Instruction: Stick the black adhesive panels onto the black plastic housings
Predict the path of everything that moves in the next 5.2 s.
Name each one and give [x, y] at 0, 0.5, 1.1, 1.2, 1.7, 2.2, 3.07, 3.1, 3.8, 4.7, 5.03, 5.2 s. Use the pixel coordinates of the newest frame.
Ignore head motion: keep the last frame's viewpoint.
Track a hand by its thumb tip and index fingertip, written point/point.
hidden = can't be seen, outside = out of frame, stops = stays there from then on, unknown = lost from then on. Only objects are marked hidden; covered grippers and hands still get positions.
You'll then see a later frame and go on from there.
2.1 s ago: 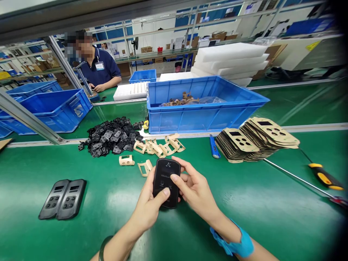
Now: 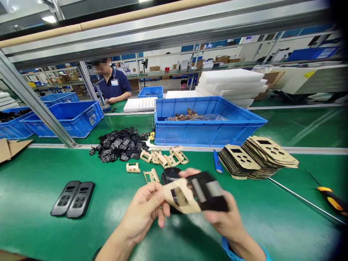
black adhesive panel: [206, 192] [223, 165] [204, 182] [201, 188] [186, 197] [178, 198] [167, 214] [166, 215] [164, 219] [163, 229] stops
black plastic housing: [80, 199] [80, 199] [112, 201] [121, 199] [157, 209] [159, 211] [153, 219] [154, 219] [162, 220] [163, 233] stops
tan backing paper: [181, 196] [133, 168] hidden hidden hidden hidden hidden hidden hidden hidden hidden hidden
left hand: [167, 190]/[165, 199] [137, 176]/[140, 163] [114, 207]/[104, 184] [126, 207]/[114, 181] [151, 202]/[151, 190] [159, 212]/[154, 190] [147, 211]/[148, 194] [147, 210]/[149, 195] [152, 210]/[151, 194] [149, 203]/[153, 191] [150, 203]/[153, 194] [149, 203]/[152, 194]
right hand: [209, 212]/[190, 171] [237, 168]/[214, 153] [223, 183]/[194, 161] [222, 187]/[195, 159] [190, 178]/[176, 166] [183, 186]/[178, 169] [169, 200]/[163, 181] [168, 202]/[161, 183] [165, 206]/[159, 186] [165, 213]/[157, 189] stops

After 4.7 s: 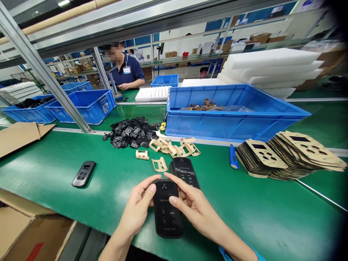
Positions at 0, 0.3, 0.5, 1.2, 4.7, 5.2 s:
black adhesive panel: [167, 208] [166, 208] [165, 208] [167, 199] hidden hidden
black plastic housing: [167, 210] [166, 209] [165, 209] [167, 200] hidden hidden
black plastic housing: [84, 174] [84, 174] [84, 174] [84, 174] [112, 181] [153, 192]
black adhesive panel: hidden hidden hidden hidden [202, 185] [184, 195]
left hand: [156, 184]/[161, 175] [157, 184]/[160, 178] [156, 184]/[159, 178] [185, 224]/[160, 176] [117, 179]/[114, 166] [150, 190]/[150, 176]
right hand: [171, 195]/[164, 174] [168, 196]/[163, 175] [168, 195]/[162, 174] [170, 187]/[168, 172] [210, 185]/[190, 162] [192, 182]/[179, 162]

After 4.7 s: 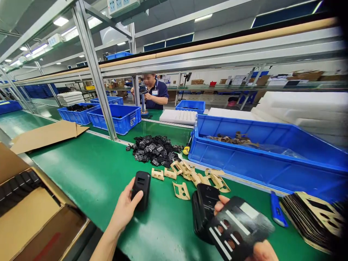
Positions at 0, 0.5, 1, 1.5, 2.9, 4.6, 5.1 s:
black plastic housing: [141, 191] [185, 216] [194, 223] [202, 233] [203, 238] hidden hidden
black adhesive panel: [239, 228] [218, 233] [204, 227] [198, 237] [193, 239] hidden hidden
left hand: [142, 191]/[137, 177] [177, 213]/[174, 199] [189, 237]/[184, 206] [186, 227]/[189, 208] outside/[188, 211] [166, 212]/[167, 196] [166, 213]/[167, 197]
right hand: [253, 232]/[223, 197] [230, 220]/[211, 192] [213, 218]/[208, 196] [203, 226]/[195, 202] [198, 226]/[194, 205] unknown

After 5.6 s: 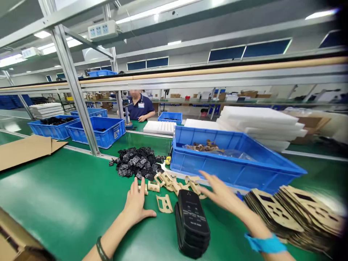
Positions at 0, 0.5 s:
left hand: [154, 215]/[143, 179] [172, 189]/[167, 173]
right hand: [199, 186]/[198, 172] [173, 197]/[164, 172]

